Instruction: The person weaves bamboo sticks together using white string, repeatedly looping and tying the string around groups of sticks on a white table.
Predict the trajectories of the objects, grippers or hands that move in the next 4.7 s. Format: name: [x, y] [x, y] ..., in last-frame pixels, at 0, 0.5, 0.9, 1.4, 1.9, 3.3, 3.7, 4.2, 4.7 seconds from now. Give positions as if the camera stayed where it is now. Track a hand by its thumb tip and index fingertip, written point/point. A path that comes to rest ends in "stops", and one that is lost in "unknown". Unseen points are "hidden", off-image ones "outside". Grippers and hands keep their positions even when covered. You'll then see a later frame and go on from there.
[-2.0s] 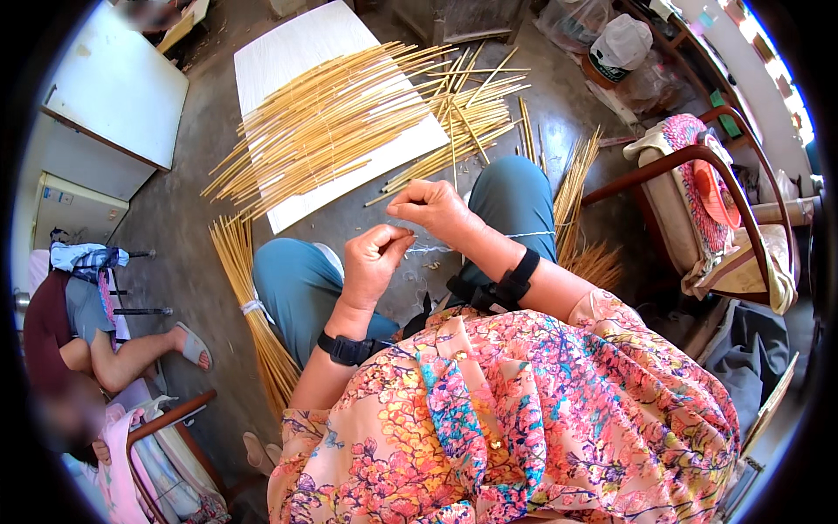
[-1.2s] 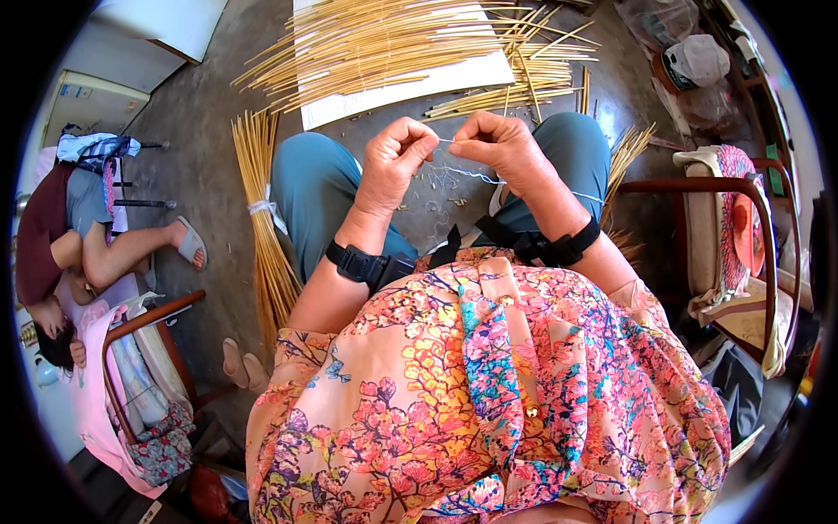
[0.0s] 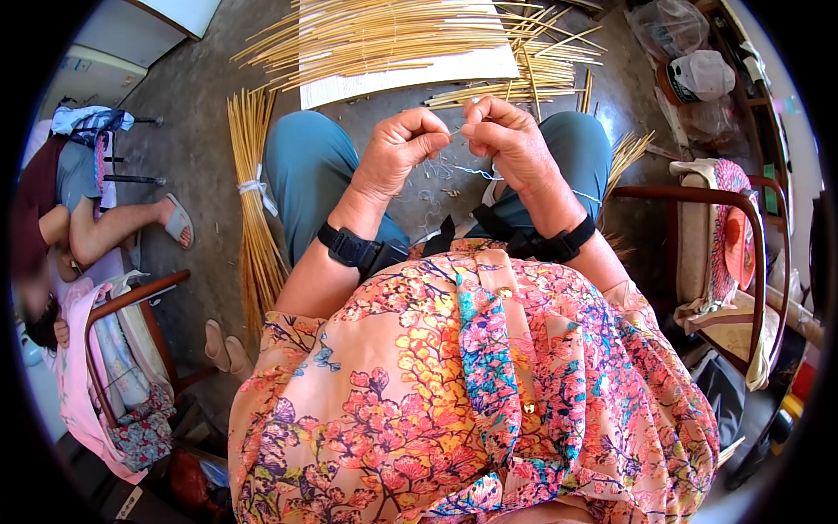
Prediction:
left hand: [449, 135]/[446, 139] [451, 136]/[449, 142] [453, 134]/[457, 134] [442, 129]/[445, 128] [438, 126]/[441, 125] [433, 125]/[433, 125] [431, 126]/[434, 125] [444, 128]/[446, 120] [438, 126]/[441, 128]
right hand: [465, 129]/[475, 128] [469, 131]/[479, 131] [465, 136]/[472, 128] [457, 139]/[461, 126] [454, 136]/[457, 126] [453, 128]/[450, 117] [450, 127]/[451, 113] [453, 125]/[456, 121] [450, 126]/[455, 123]

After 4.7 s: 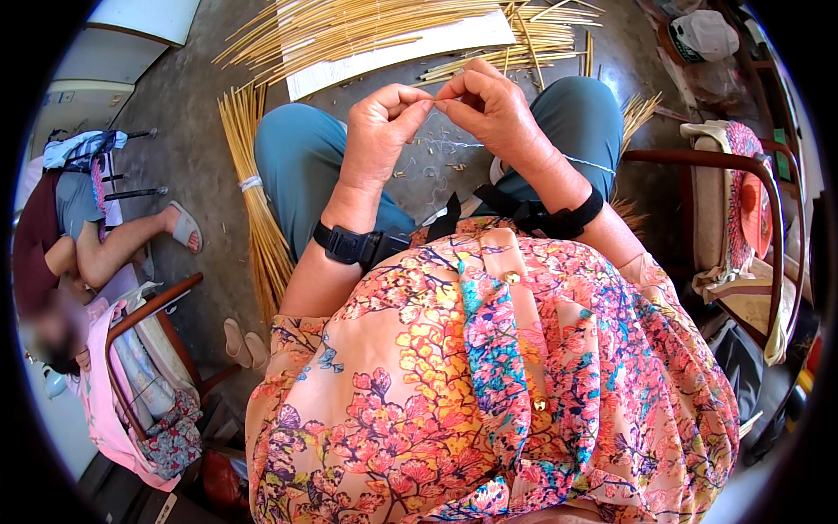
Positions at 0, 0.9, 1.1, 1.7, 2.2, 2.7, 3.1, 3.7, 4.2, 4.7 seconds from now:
right hand: [443, 102]/[448, 98] [436, 105]/[441, 101] [436, 106]/[439, 101] [440, 99]/[440, 90] [447, 102]/[452, 96] [452, 97]/[452, 88] [453, 94]/[456, 87] [458, 88]/[460, 83] [460, 103]/[447, 75] [453, 100]/[451, 94]

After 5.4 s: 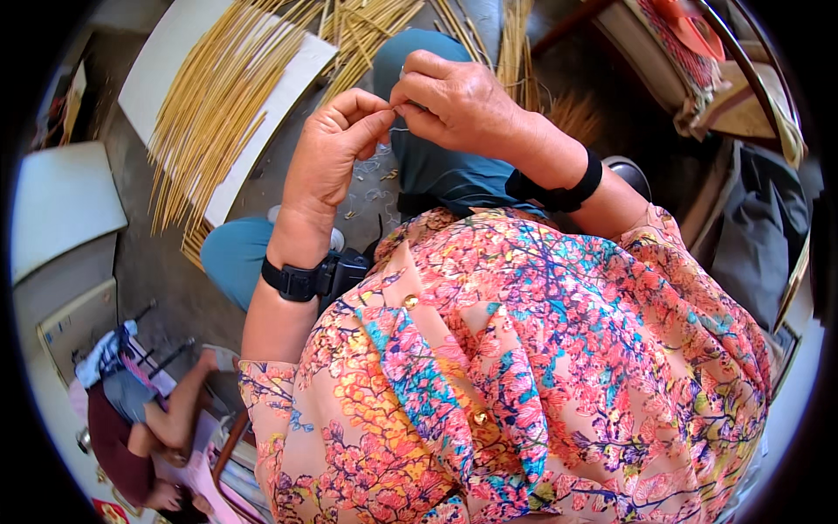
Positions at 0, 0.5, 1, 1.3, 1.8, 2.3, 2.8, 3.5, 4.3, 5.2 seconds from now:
white string: [439, 151] [417, 139] [418, 142] [419, 142] [416, 146] [444, 128] [438, 127] [444, 128] [439, 128] hidden
red-handled scissors: hidden hidden [592, 223] [589, 226] [592, 221] [493, 155] [478, 144] [589, 220] hidden hidden
left hand: [392, 110]/[394, 111] [419, 111]/[417, 115] [400, 99]/[405, 98] [399, 99]/[404, 97] [409, 104]/[412, 106] [452, 98]/[452, 103] [449, 99]/[448, 102] [439, 95]/[448, 76] [437, 106]/[441, 74] [444, 121]/[444, 122]
right hand: [406, 105]/[404, 98] [537, 84]/[532, 83] [613, 211]/[617, 216] [580, 230]/[599, 227] [585, 222]/[586, 223] [476, 174]/[494, 140] [457, 162]/[486, 148] [584, 218]/[590, 227] [462, 120]/[458, 100] [447, 94]/[445, 94]

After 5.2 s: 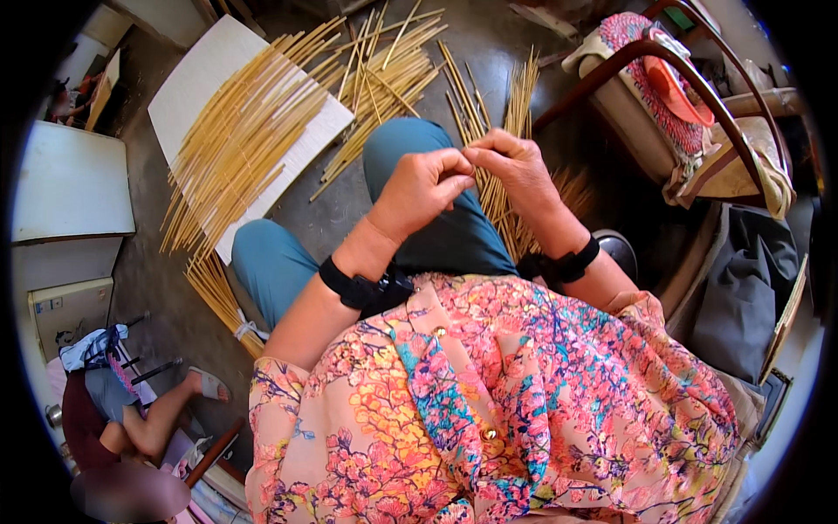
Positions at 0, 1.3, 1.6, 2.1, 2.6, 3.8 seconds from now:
white string: hidden [435, 196] [436, 197] [434, 198] [426, 197] [313, 191]
sewing needle: hidden [465, 153] [470, 151] [451, 154] [431, 158] [146, 232]
left hand: [467, 178]/[467, 179] [440, 162]/[439, 161] [429, 161]/[429, 161] [433, 160]/[439, 138] [422, 162]/[420, 163] [148, 235]/[153, 229]
right hand: [471, 153]/[469, 154] [469, 154]/[478, 158] [470, 154]/[479, 138] [441, 158]/[445, 137] [440, 157]/[439, 136] [508, 146]/[507, 159]

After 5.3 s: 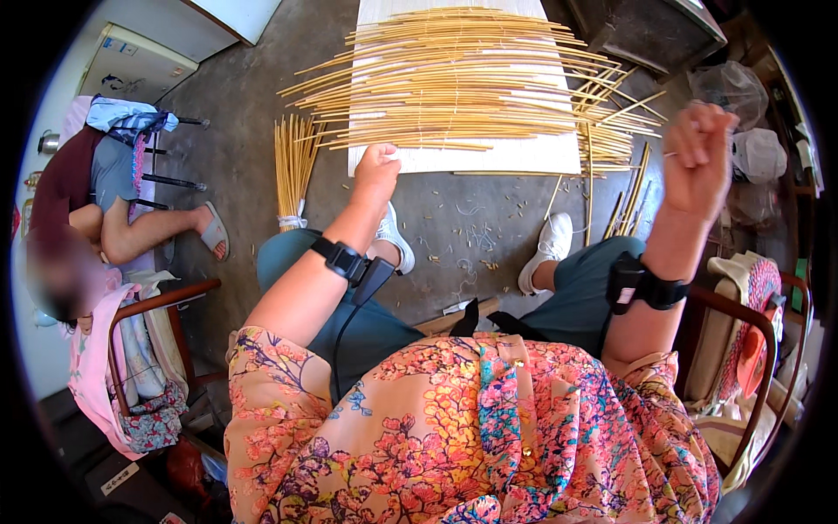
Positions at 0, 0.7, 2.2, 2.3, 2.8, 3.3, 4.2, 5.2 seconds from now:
white string: hidden hidden [552, 165] [551, 172] [538, 193] hidden hidden hidden
mat of tied bamboo sticks: [452, 81] hidden [480, 122] [480, 126] [477, 132] [479, 134] [487, 136] [499, 131]
sewing needle: [672, 153] hidden [552, 122] [550, 122] [533, 142] [501, 173] stops
right hand: [731, 120]/[716, 120] [612, 97]/[607, 117] [552, 123]/[548, 130] [547, 130]/[543, 138] [532, 154]/[529, 160] [505, 176]/[505, 183] stops

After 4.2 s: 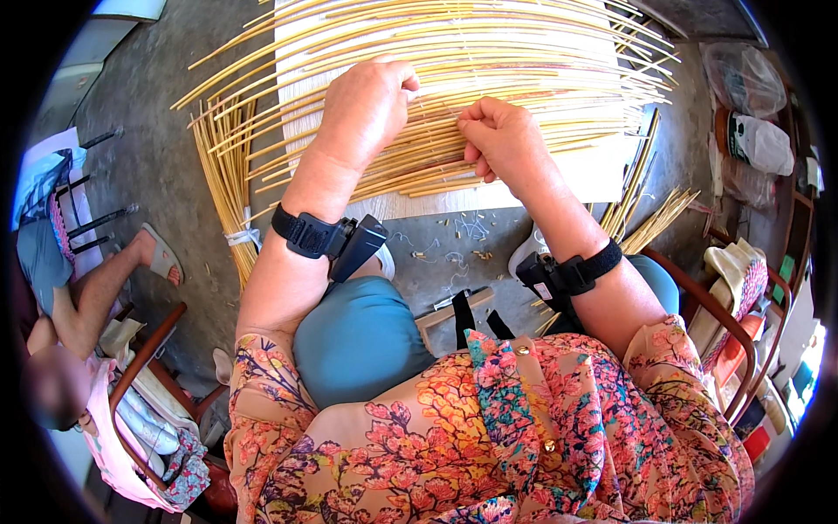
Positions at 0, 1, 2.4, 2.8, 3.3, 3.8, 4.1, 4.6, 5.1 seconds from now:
mat of tied bamboo sticks: [439, 85] [447, 77] [448, 77] [451, 76] [449, 78] [450, 78] [451, 77] [455, 75] [460, 74]
left hand: [412, 97]/[408, 86] [424, 96]/[420, 91] [423, 101]/[415, 96] [427, 100]/[418, 100] [429, 100]/[417, 98] [425, 98]/[414, 99] [434, 102]/[423, 99] [438, 101]/[429, 97] [444, 104]/[436, 98]

